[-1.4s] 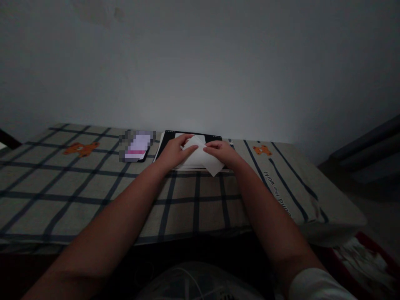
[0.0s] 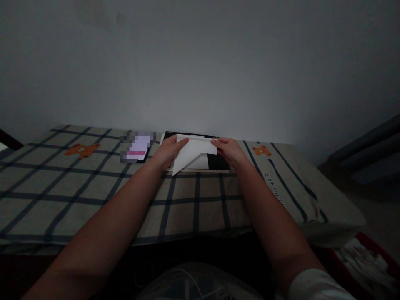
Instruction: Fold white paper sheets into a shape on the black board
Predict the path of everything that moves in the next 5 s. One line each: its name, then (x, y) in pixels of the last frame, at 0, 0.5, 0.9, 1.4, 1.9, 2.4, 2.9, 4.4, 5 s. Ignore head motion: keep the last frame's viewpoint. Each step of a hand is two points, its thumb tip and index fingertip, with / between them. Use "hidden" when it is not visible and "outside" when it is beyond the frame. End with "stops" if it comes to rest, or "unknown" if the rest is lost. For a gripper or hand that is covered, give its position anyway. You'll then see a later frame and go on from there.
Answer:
creased white paper sheet: (193, 149) (192, 148) (192, 148) (197, 158) (198, 161) (197, 160) (199, 164) (201, 158) (201, 157)
left hand: (190, 139)/(190, 141) (185, 135)/(186, 140) (185, 135)/(186, 141) (195, 145)/(190, 153) (197, 148)/(194, 155) (195, 145)/(191, 154) (197, 149)/(190, 159) (198, 156)/(194, 158) (197, 154)/(193, 156)
right hand: (210, 141)/(210, 142) (210, 141)/(209, 142) (212, 142)/(210, 143) (204, 148)/(202, 151) (204, 151)/(202, 153) (203, 150)/(201, 153) (202, 151)/(202, 156) (205, 149)/(205, 153) (202, 150)/(208, 156)

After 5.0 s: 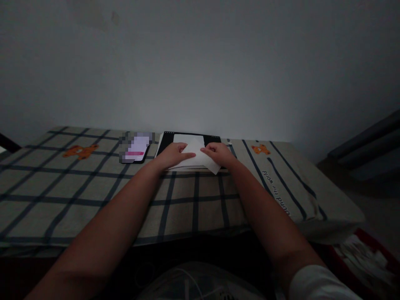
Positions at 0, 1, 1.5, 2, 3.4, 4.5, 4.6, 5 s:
creased white paper sheet: (199, 157) (192, 161) (191, 170) (192, 169) (188, 168) (186, 173) stops
left hand: (195, 154)/(192, 155) (191, 144)/(188, 150) (195, 155)/(192, 157) (195, 157)/(193, 157) (195, 153)/(193, 157) (197, 154)/(194, 160) stops
right hand: (201, 149)/(207, 156) (200, 151)/(203, 158) (197, 157)/(200, 162) (200, 156)/(200, 159) (203, 150)/(202, 152) (202, 153)/(201, 156) (201, 156)/(201, 157) (206, 154)/(205, 155)

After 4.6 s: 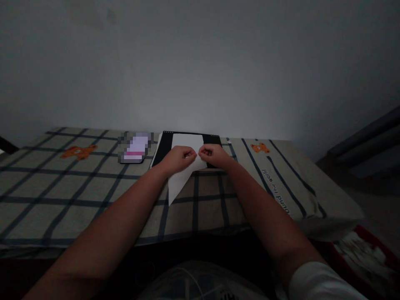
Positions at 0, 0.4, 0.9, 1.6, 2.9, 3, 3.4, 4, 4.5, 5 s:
creased white paper sheet: (185, 174) (185, 173) (186, 171) (187, 174) (186, 172) (186, 171) (189, 164) (192, 157) (190, 167) (193, 164)
left hand: (196, 156)/(193, 161) (195, 156)/(193, 160) (195, 154)/(194, 159) (194, 157)/(194, 158) (192, 155)/(189, 156) (191, 154)/(188, 155) (186, 152)/(183, 153) (179, 145)/(176, 148) (194, 151)/(192, 152) (193, 148)/(191, 150)
right hand: (200, 155)/(200, 156) (205, 154)/(205, 154) (203, 153)/(202, 155) (200, 156)/(199, 157) (198, 155)/(198, 159) (199, 154)/(199, 158) (204, 151)/(204, 154) (209, 147)/(208, 150) (201, 151)/(201, 153) (205, 144)/(206, 144)

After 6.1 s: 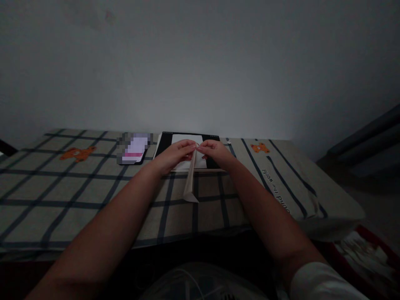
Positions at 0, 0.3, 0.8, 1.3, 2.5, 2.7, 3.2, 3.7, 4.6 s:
creased white paper sheet: (191, 178) (202, 176) (196, 175) (189, 170) (196, 182) stops
left hand: (197, 147)/(198, 149) (197, 149)/(197, 145) (197, 148)/(198, 148) (195, 147)/(195, 145) (194, 154)/(196, 158) stops

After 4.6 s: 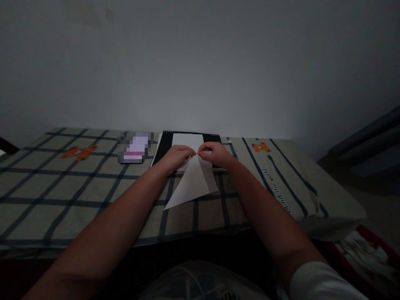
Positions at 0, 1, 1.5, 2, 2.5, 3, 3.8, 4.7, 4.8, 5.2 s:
creased white paper sheet: (194, 182) (198, 164) (197, 163) (195, 162) (195, 162) (195, 162) (194, 161) (194, 158) stops
right hand: (200, 154)/(198, 155) (206, 146)/(205, 143) (204, 151)/(202, 143) (199, 157)/(197, 148) stops

